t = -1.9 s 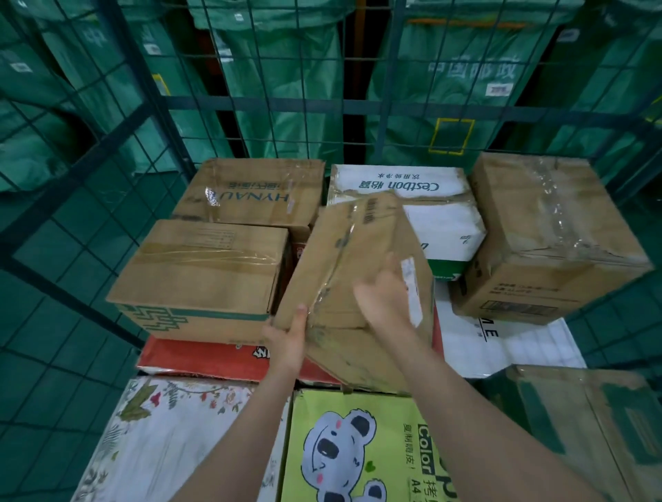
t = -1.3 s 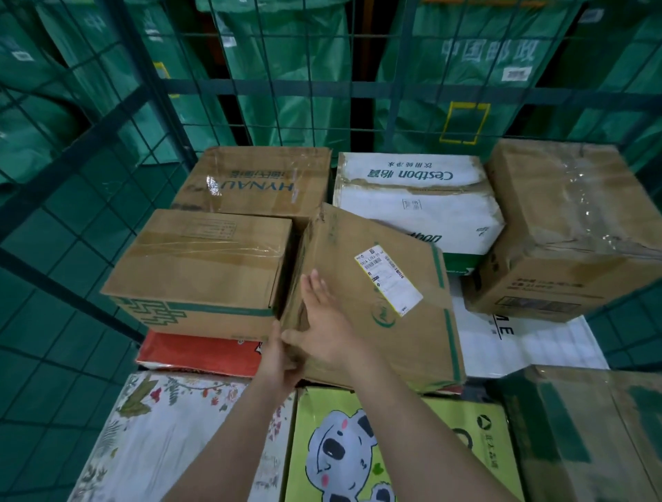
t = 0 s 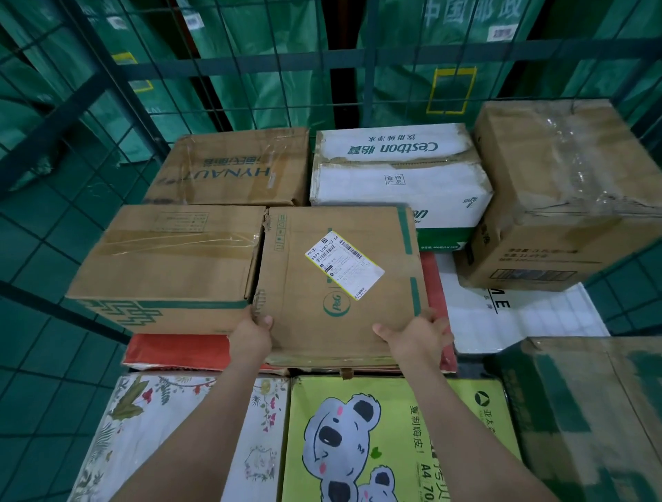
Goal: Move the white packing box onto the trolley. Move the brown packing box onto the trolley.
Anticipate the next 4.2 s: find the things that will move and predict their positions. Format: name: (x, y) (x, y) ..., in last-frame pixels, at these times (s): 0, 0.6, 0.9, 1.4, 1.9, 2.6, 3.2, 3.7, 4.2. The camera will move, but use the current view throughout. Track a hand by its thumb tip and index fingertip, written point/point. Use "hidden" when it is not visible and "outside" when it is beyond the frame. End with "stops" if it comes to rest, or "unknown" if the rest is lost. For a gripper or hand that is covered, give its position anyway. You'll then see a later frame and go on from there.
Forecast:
left hand: (266, 316)/(251, 308) (317, 321)/(285, 293) (359, 396)/(316, 348) outside unknown
right hand: (375, 323)/(433, 313) (401, 333)/(431, 300) (486, 419)/(512, 389) outside unknown

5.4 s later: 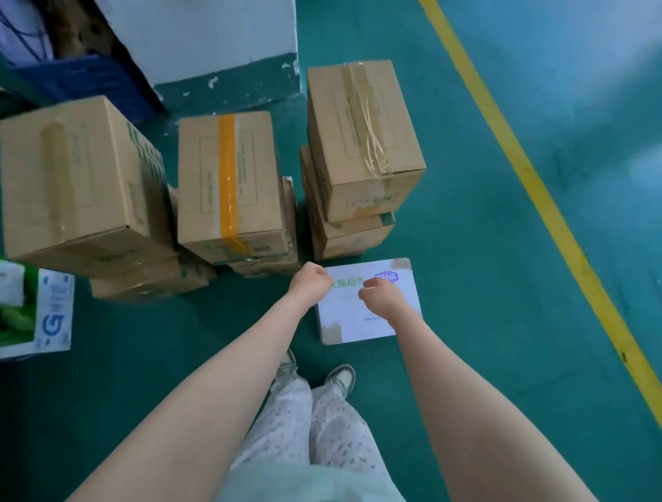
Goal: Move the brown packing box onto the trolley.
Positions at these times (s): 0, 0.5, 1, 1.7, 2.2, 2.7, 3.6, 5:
white diaper box with purple logo: (367, 301) (367, 301) (366, 296) (331, 320) (193, 413) outside outside outside
left hand: (325, 278)/(324, 276) (335, 303)/(323, 293) (335, 315)/(315, 312) (278, 333)/(258, 349) (67, 493)/outside outside outside outside
right hand: (364, 291)/(365, 282) (375, 303)/(378, 297) (401, 305)/(421, 312) (370, 296)/(394, 292) (212, 346)/(252, 326) outside outside outside

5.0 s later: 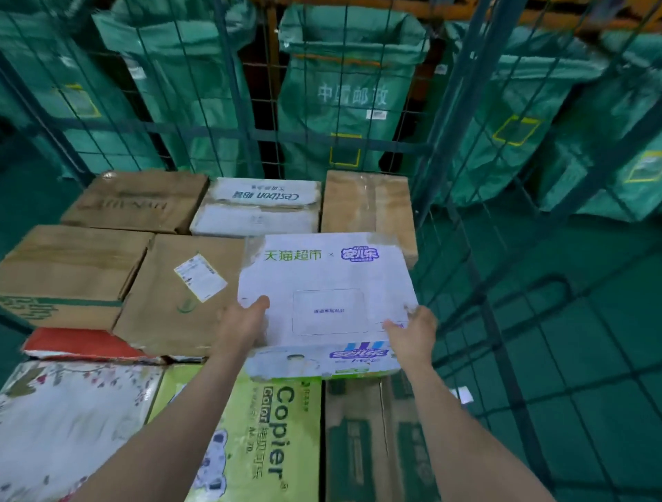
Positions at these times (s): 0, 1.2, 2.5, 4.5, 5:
white diaper box with purple logo: (327, 302) (318, 294) (316, 286) (318, 292) (319, 312)
brown carton with large green patches: (381, 440) (381, 440) (384, 440) (396, 478) (396, 478)
left hand: (266, 300)/(261, 309) (261, 279)/(233, 281) (347, 375)/(328, 373) (254, 347)/(248, 348) (247, 306)/(233, 321)
right hand: (384, 324)/(406, 315) (366, 304)/(405, 295) (379, 371)/(388, 339) (388, 350)/(386, 335) (369, 307)/(374, 309)

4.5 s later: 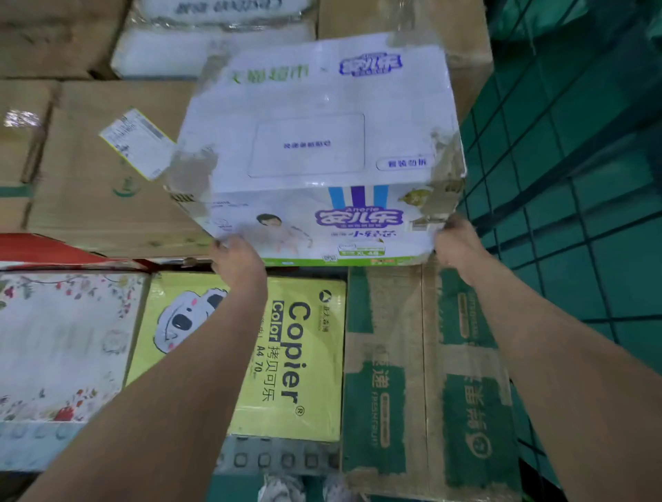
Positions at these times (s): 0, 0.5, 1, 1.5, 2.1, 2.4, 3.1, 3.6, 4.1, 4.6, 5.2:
white diaper box with purple logo: (323, 153) (329, 175) (325, 250) (229, 436) outside outside outside outside (72, 288) stops
brown carton with large green patches: (429, 378) (429, 378) (429, 378) (429, 378) (429, 378) (429, 378) (429, 378) (429, 378) (429, 378) (429, 378) (421, 337)
left hand: (234, 240)/(231, 243) (194, 168)/(184, 200) (144, 233)/(137, 248) outside outside outside outside outside (22, 292)/(26, 260) (273, 301)/(280, 280) (402, 387)/(408, 371)
right hand: (433, 234)/(428, 214) (413, 155)/(423, 158) (433, 193)/(448, 220) (310, 470)/(354, 445) outside outside/(4, 320) outside/(21, 333) outside/(16, 329) (76, 327)/(115, 299) (302, 341)/(325, 319) (412, 413)/(417, 403)

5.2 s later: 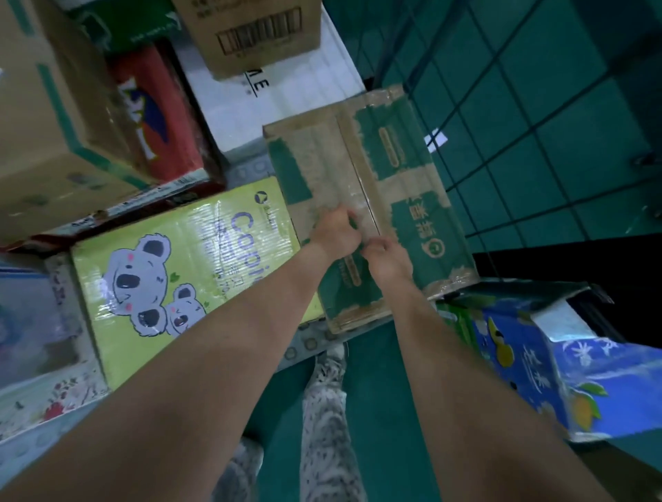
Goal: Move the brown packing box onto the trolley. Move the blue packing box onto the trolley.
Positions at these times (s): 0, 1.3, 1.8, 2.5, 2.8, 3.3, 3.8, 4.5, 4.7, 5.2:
brown carton with large green patches: (370, 207) (348, 170) (361, 175) stops
left hand: (354, 232)/(355, 219) (335, 215)/(326, 196) (292, 203)/(290, 190) outside/(21, 300) unknown
right hand: (368, 247)/(372, 242) (379, 247)/(401, 263) (345, 227)/(351, 239) (258, 422)/(249, 380) outside outside unknown

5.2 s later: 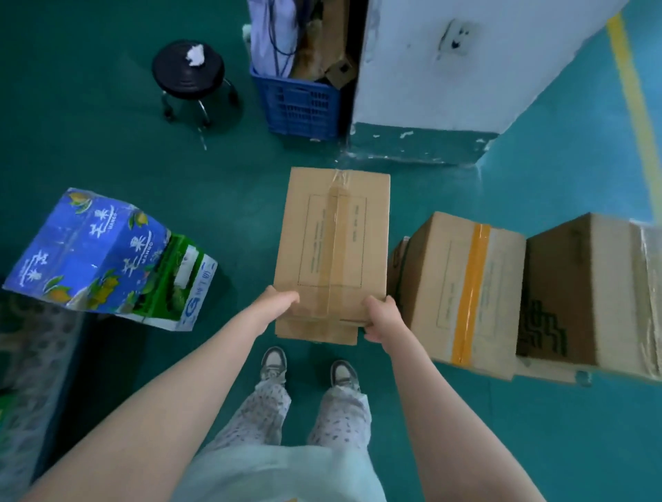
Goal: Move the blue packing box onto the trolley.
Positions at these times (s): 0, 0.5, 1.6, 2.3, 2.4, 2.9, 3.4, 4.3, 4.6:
brown taped box with green rectangular print: (333, 246) (307, 249) outside outside outside outside outside outside outside
left hand: (298, 298)/(271, 288) (257, 255)/(246, 278) outside outside outside outside outside outside outside
right hand: (364, 298)/(378, 300) (331, 202)/(336, 194) outside outside outside outside outside outside outside

